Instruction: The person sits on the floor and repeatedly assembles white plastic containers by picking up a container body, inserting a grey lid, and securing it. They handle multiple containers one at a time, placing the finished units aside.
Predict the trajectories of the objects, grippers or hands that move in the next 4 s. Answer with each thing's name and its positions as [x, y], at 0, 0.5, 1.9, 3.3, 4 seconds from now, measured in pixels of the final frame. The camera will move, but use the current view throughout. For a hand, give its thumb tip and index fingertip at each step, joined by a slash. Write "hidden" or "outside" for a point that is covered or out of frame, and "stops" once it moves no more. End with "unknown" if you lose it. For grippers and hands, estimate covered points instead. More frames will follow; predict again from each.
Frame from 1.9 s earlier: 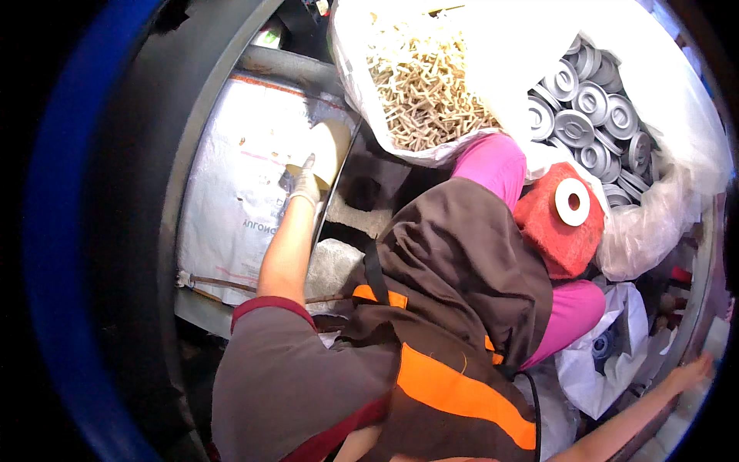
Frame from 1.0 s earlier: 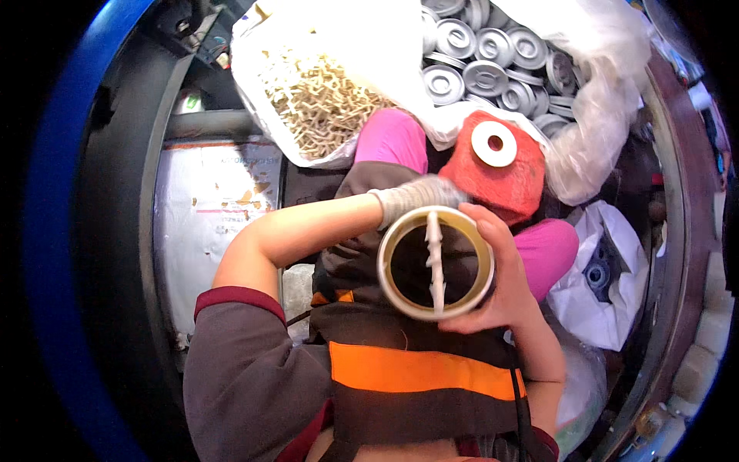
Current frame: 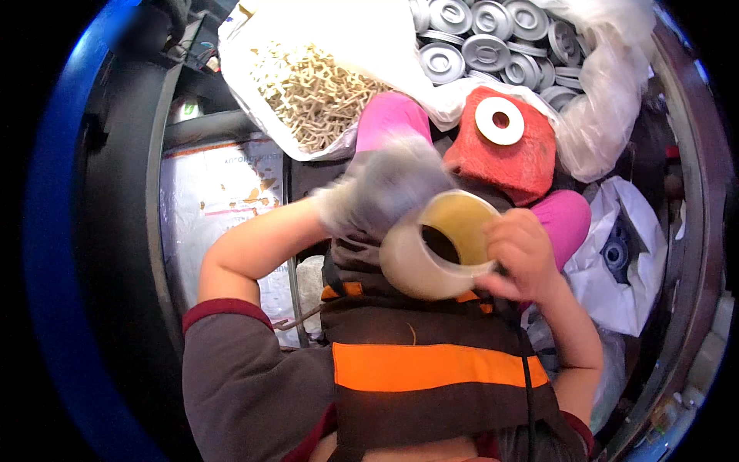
cream plastic jug body: [439, 247] [474, 241] [474, 263] [451, 248] [452, 256]
blue-grey jug top with spout and handle: hidden hidden [543, 215] [532, 165] [497, 185]
left hand: [417, 176]/[415, 161] [461, 184]/[465, 184] [510, 204]/[533, 194] [466, 133]/[500, 166] [461, 141]/[494, 166]
right hand: [479, 269]/[501, 249] [543, 234]/[553, 216] [593, 186]/[570, 168] [576, 200]/[563, 209] [547, 201]/[534, 194]

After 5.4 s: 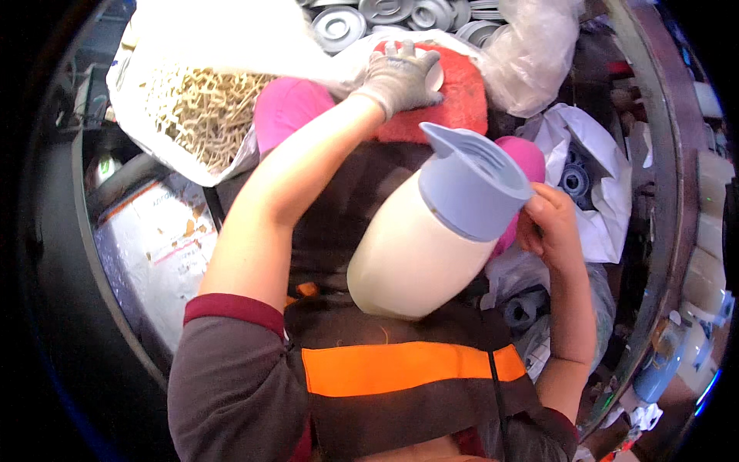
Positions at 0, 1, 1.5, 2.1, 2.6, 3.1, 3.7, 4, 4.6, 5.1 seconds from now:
cream plastic jug body: [418, 248] [439, 100] [438, 109] [485, 160] [435, 150] [425, 145] [469, 78] [481, 86] [476, 147] [461, 184]
blue-grey jug top with spout and handle: [476, 182] [442, 54] [481, 91] [559, 99] [437, 84] [414, 92] [373, 67] [373, 80] [375, 114] [422, 102]
white ring-shaped disc: [425, 76] [523, 9] [518, 51] [421, 89] stops
round grey base lid: hidden hidden hidden hidden hidden [474, 20] [573, 92] [577, 105] [568, 179] hidden
left hand: [437, 96]/[433, 57] [512, 35]/outside [511, 81]/[539, 22] [429, 89]/[434, 63] [441, 76]/[427, 84] [427, 64]/[418, 85] [361, 39]/[381, 45] [354, 49]/[382, 52] [356, 78]/[387, 80] [424, 110]/[421, 102]
right hand: [529, 192]/[519, 212] [479, 113]/[502, 101] [480, 124]/[501, 106] [589, 149]/[581, 138] [484, 46]/[480, 52] [480, 38]/[487, 32] [561, 138]/[573, 128] [574, 165]/[571, 153] [562, 193]/[579, 144] [529, 152]/[515, 147]

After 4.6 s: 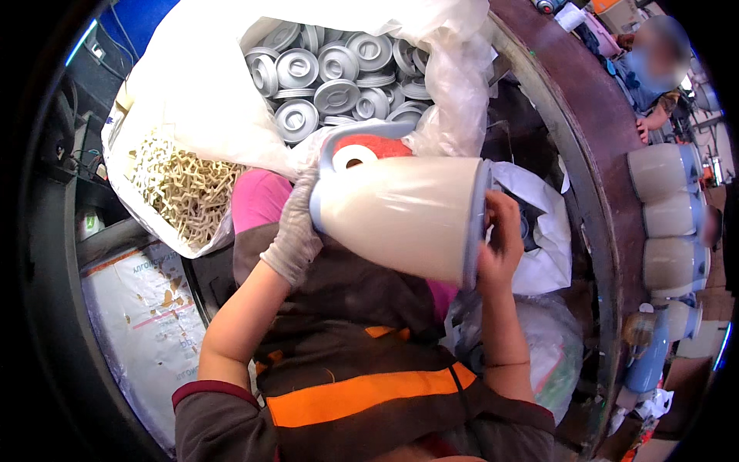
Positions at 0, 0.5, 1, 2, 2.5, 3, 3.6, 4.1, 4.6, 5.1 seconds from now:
cream plastic jug body: [398, 216] [391, 248] [614, 165] hidden hidden hidden hidden hidden hidden hidden
blue-grey jug top with spout and handle: [319, 199] [354, 186] [702, 155] hidden hidden hidden hidden hidden hidden hidden
cream plastic jug body: hidden [126, 305] [126, 305] [174, 273] [118, 319] [397, 184] [365, 333] [352, 355] [314, 380] [343, 363]
cream plastic sprue strip: hidden hidden hidden hidden hidden hidden hidden [304, 259] [298, 321] [303, 337]
left hand: [305, 169]/[330, 169] [341, 194]/[343, 188] [325, 145]/[331, 131] [183, 296]/[166, 276] [124, 231]/[117, 209] [260, 158]/[270, 132] [327, 274]/[326, 259] [319, 294]/[308, 298] [316, 367]/[288, 359] [327, 379]/[315, 370]
right hand: [470, 236]/[483, 193] [454, 212]/[444, 210] [690, 282]/[672, 257] [485, 193]/[480, 174] [273, 242]/[265, 206] [371, 237]/[356, 226] [385, 262]/[380, 237] [340, 308]/[347, 303] [329, 385]/[338, 371] [356, 392]/[366, 376]

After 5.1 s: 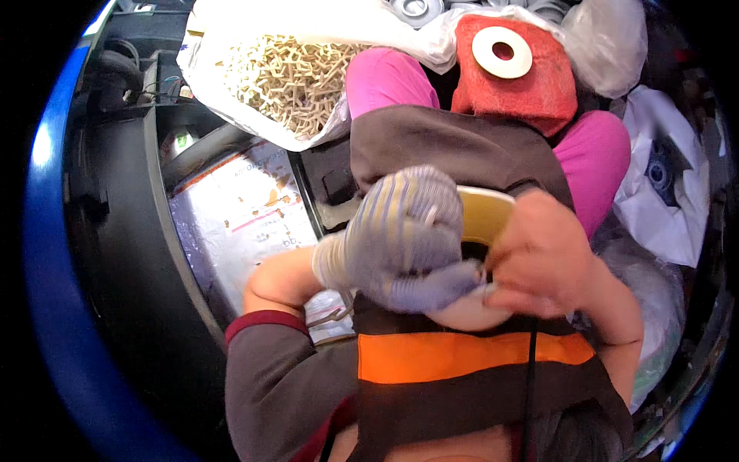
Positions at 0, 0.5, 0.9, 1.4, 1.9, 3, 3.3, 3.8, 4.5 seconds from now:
cream plastic jug body: [473, 260] [493, 237] [475, 215] [515, 223] [497, 202] [458, 158] [461, 164] [483, 177] [485, 202]
blue-grey jug top with spout and handle: hidden hidden hidden hidden hidden hidden [602, 288] [630, 252] [523, 94]
cream plastic sprue strip: [433, 216] [486, 203] [439, 141] [525, 121] [516, 131] hidden hidden hidden hidden
left hand: [456, 278]/[444, 264] [473, 203]/[481, 161] [463, 185]/[452, 171] [505, 218]/[521, 172] [498, 232]/[516, 188] [485, 88]/[489, 89] [488, 93]/[486, 95] [506, 101]/[510, 101] [505, 124]/[521, 120]
right hand: [488, 301]/[506, 280] [521, 260]/[533, 245] [539, 219]/[571, 154] [577, 204]/[521, 116] [512, 226]/[532, 159] [609, 278]/[609, 279] [595, 295]/[609, 288] [656, 262]/[651, 233] [557, 147]/[571, 88]

